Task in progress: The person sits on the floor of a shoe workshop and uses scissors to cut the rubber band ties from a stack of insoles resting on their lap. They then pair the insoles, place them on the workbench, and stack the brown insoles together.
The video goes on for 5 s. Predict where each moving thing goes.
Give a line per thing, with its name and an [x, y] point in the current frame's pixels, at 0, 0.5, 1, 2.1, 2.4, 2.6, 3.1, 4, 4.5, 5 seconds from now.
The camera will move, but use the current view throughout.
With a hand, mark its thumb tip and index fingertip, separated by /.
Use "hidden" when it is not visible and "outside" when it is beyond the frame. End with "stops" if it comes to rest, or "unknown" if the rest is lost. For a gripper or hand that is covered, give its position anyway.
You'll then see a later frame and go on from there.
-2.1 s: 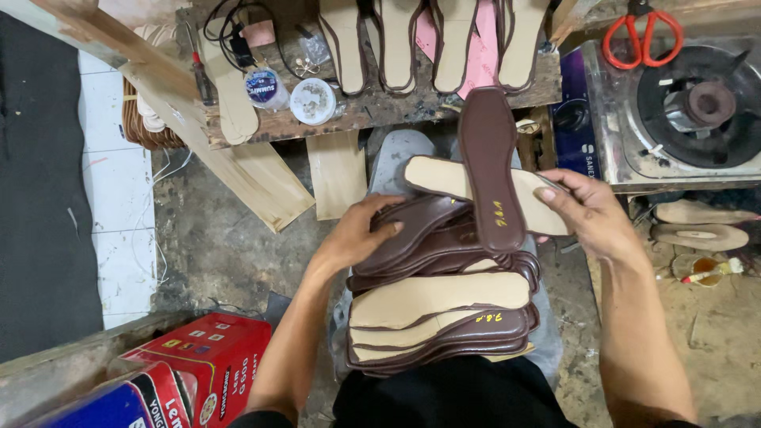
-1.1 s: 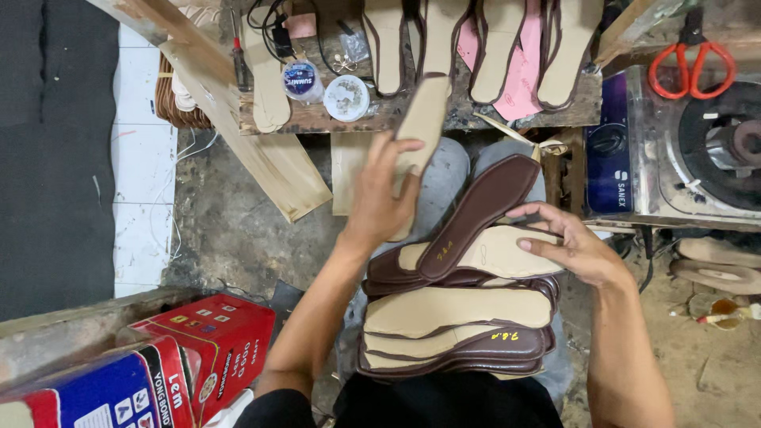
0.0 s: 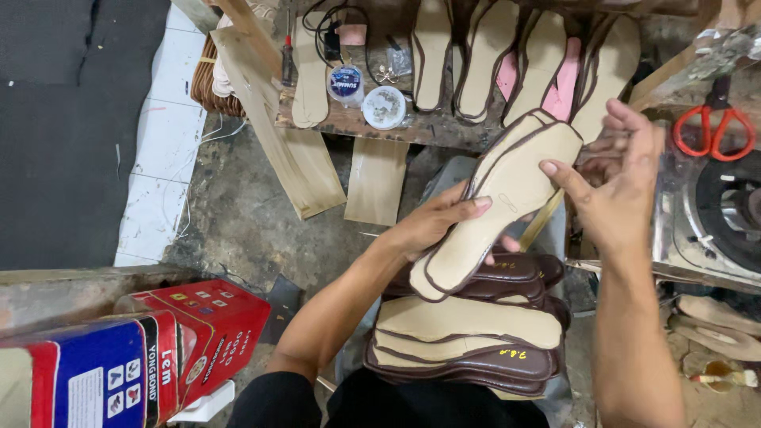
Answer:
brown and beige insole: [505, 204] [477, 146] [468, 151] [509, 130] [614, 69] [602, 80] stops
brown and beige insole: [490, 181] [435, 132] [430, 130] [445, 119] [461, 136] [465, 130] [486, 107] [542, 70] stops
brown and beige insole: [466, 208] [419, 139] [413, 129] [402, 125] [419, 126] [422, 124] [437, 123] [492, 47] [482, 55] [482, 55]
brown and beige insole: hidden hidden hidden [482, 213] [482, 213] [482, 213] [482, 213] [482, 213] [487, 214] [501, 221]
brown and beige insole: [468, 321] [468, 321] [468, 321] [468, 321] [468, 321] [468, 321] [468, 321] [468, 321] [468, 321] [477, 285]
left hand: [483, 202]/[503, 185] [453, 174]/[456, 146] [437, 176]/[445, 148] [445, 126]/[442, 110] [458, 134]/[454, 114] [457, 133]/[454, 114] [453, 121]/[462, 109] [474, 202]/[492, 182] [461, 261]/[472, 232] [442, 266]/[436, 193]
right hand: [548, 168]/[598, 114] [472, 233]/[489, 175] [467, 243]/[491, 185] [539, 181]/[559, 125] [591, 101]/[625, 72] [564, 103]/[573, 83] [479, 168]/[500, 109] [478, 77]/[505, 43] [469, 198]/[459, 162] [518, 267]/[528, 213]

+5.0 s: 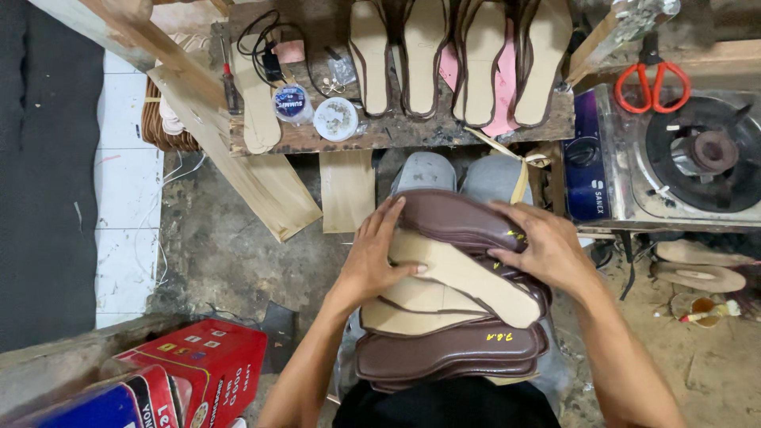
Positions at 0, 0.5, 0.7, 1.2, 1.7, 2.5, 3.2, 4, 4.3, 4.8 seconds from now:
brown and beige insole: hidden [488, 173] [497, 180] [427, 157] [408, 136] [490, 51] stops
brown and beige insole: hidden [515, 178] [523, 186] [396, 127] [377, 100] [397, 67] [368, 17] hidden hidden hidden
brown and beige insole: [461, 222] [537, 169] [533, 187] [384, 124] [367, 104] [378, 104] [357, 111] [377, 33] [376, 40] [370, 54]
brown and beige insole: [464, 276] [486, 279] [479, 280] [479, 280] [479, 280] [479, 280] [479, 280] [468, 263] [458, 259] [527, 175]
brown and beige insole: [422, 295] [422, 295] [422, 295] [422, 295] [422, 295] [422, 295] [422, 295] [422, 295] [422, 295] [452, 277]
left hand: [419, 270]/[399, 199] [426, 246]/[427, 214] [464, 235]/[460, 197] [450, 188]/[443, 156] [408, 145]/[395, 122] [387, 109]/[379, 86] [347, 119]/[343, 102] [412, 59]/[392, 20] [406, 86]/[385, 49] [425, 275]/[419, 236]
right hand: [493, 258]/[491, 202] [528, 227]/[554, 187] [537, 225]/[504, 217] [469, 249]/[478, 187] [429, 183]/[431, 117] [418, 134]/[413, 75] [386, 107]/[378, 87] [471, 234]/[474, 191] [473, 281]/[458, 228] [518, 230]/[556, 179]

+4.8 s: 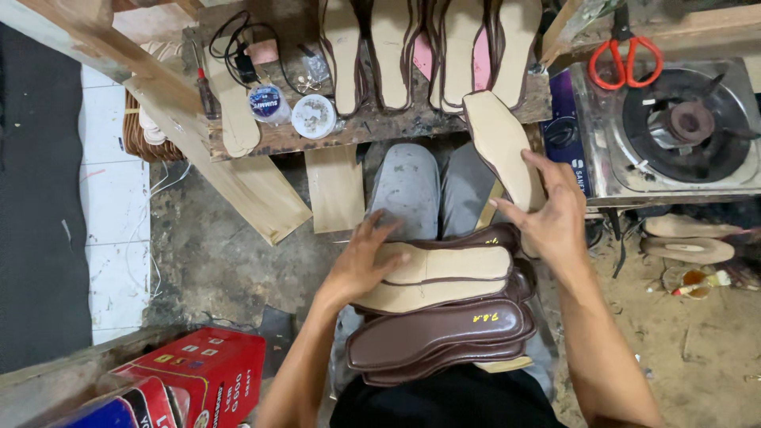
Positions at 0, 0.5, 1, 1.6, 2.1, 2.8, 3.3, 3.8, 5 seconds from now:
brown and beige insole: [504, 152] [513, 61] outside outside hidden hidden hidden hidden hidden
brown and beige insole: [442, 264] [443, 261] [413, 195] [490, 62] [513, 35] stops
brown and beige insole: [430, 295] [430, 295] [430, 295] [434, 273] [426, 230] [395, 170] [424, 85] [372, 14] [372, 109]
brown and beige insole: [482, 238] [482, 238] [482, 238] [482, 238] [444, 206] [347, 103] [330, 143] [319, 115] [343, 4]
left hand: [406, 259]/[398, 221] [402, 268]/[401, 234] [357, 187]/[332, 146] [389, 281]/[386, 243] [376, 228]/[373, 210] [378, 161]/[371, 141] [324, 157]/[331, 138] [325, 153]/[324, 134] [364, 60]/[336, 32]
right hand: [493, 206]/[527, 151] [490, 98]/[528, 56] [444, 189]/[439, 176] [482, 85]/[477, 68] [437, 212]/[411, 177] [419, 242]/[434, 153] [442, 121]/[436, 100] [399, 91]/[404, 60] [443, 242]/[438, 216]

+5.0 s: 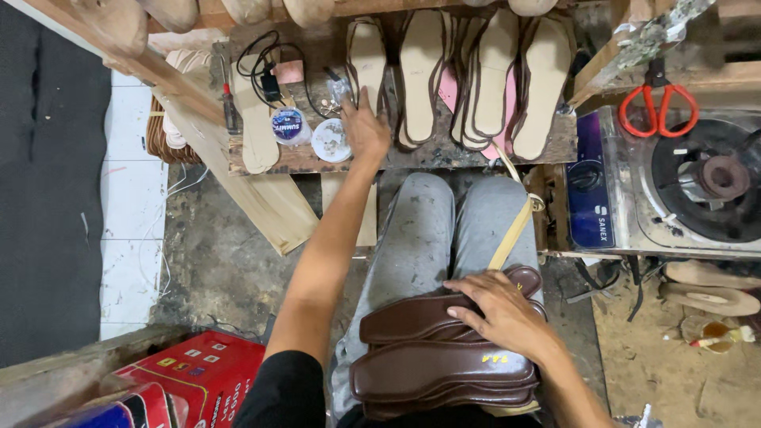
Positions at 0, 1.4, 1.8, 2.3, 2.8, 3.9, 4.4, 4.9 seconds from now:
brown and beige insole: [367, 69] [335, 246] stops
brown and beige insole: hidden hidden hidden hidden [488, 313] [435, 394] [412, 272] [440, 198]
brown and beige insole: hidden hidden hidden hidden hidden hidden [379, 241] [380, 215]
brown and beige insole: hidden hidden hidden hidden hidden hidden [356, 220] [336, 200]
left hand: [384, 109]/[359, 80] [408, 372]/[413, 328] [352, 306]/[368, 294] [352, 294]/[362, 282] [410, 309]/[416, 288] [447, 411]/[464, 381] [411, 288]/[406, 263] [374, 252]/[381, 228]
right hand: [452, 314]/[449, 283] [494, 332]/[493, 291] outside/[415, 329] [464, 383]/[432, 310] [492, 347]/[490, 277] [491, 339]/[505, 269] [438, 341]/[444, 305] [466, 268]/[460, 249]

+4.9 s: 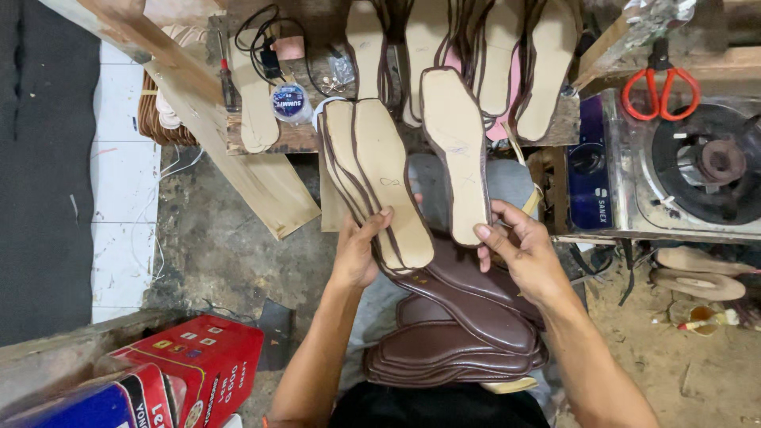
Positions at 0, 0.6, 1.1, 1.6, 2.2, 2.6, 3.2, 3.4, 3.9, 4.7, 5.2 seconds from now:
brown and beige insole: [459, 152] [370, 47] [341, 32] [341, 32] [341, 32] [341, 32] [341, 32] [341, 32] [362, 23] [375, 22] outside
brown and beige insole: [390, 181] [347, 177] [343, 133] [423, 44] stops
brown and beige insole: [348, 160] [299, 167] [294, 135] [338, 149] [442, 62] [496, 48] stops
brown and beige insole: [337, 166] [272, 163] [257, 128] [292, 127] [336, 132] [373, 110] [481, 40] [531, 45] [540, 45] hidden hidden
brown and beige insole: [328, 169] [254, 159] [235, 123] [270, 121] [293, 107] [340, 117] [341, 139] [348, 140] [456, 77] [544, 35] [546, 28]
left hand: [388, 212]/[394, 190] [337, 197]/[331, 185] [329, 159]/[322, 149] [329, 158]/[344, 141] [344, 143]/[355, 137] [375, 137]/[379, 124] [346, 153]/[348, 143] [348, 156]/[355, 146] [394, 98]/[384, 76] [371, 40]/[359, 42] [405, 65]/[375, 12]
right hand: [478, 229]/[472, 212] [387, 100]/[388, 99] [353, 172]/[355, 162] [404, 76]/[426, 53] [445, 109]/[447, 105] [453, 117]/[447, 111] [483, 100]/[485, 101] [523, 90]/[523, 86] [470, 151]/[472, 142] [528, 104]/[548, 70] [504, 110]/[529, 62]

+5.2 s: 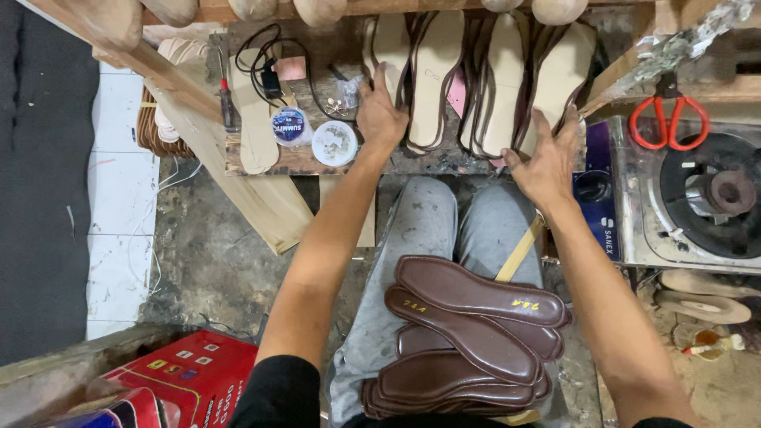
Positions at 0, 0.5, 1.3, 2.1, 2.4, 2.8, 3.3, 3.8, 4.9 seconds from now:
brown and beige insole: [390, 57] [389, 65] [382, 293] stops
brown and beige insole: [558, 86] [567, 94] [558, 233] [558, 233] [558, 233] [558, 233] hidden hidden hidden
brown and beige insole: [479, 292] [479, 292] [463, 308] [583, 282] [521, 291] [439, 244] [557, 127] [554, 145] hidden
brown and beige insole: [464, 333] [464, 333] [464, 333] [452, 300] [438, 268] [383, 246] [362, 248] [401, 223] [533, 122]
brown and beige insole: hidden hidden hidden [473, 363] [473, 363] [473, 363] [473, 363] [473, 363] [442, 299]
left hand: [407, 105]/[376, 53] [399, 108]/[365, 71] [379, 318]/[379, 294] [418, 383]/[428, 362] [444, 371]/[449, 342] [409, 318]/[403, 292] [371, 293]/[371, 269] [412, 269]/[414, 247] [394, 304]/[392, 288]
right hand: [510, 156]/[537, 109] [525, 178]/[541, 146] [475, 369]/[473, 318] [593, 340]/[573, 322] [534, 340]/[519, 314] [460, 330]/[457, 305] [502, 175]/[511, 153] [440, 303]/[438, 296] [439, 295]/[431, 268]

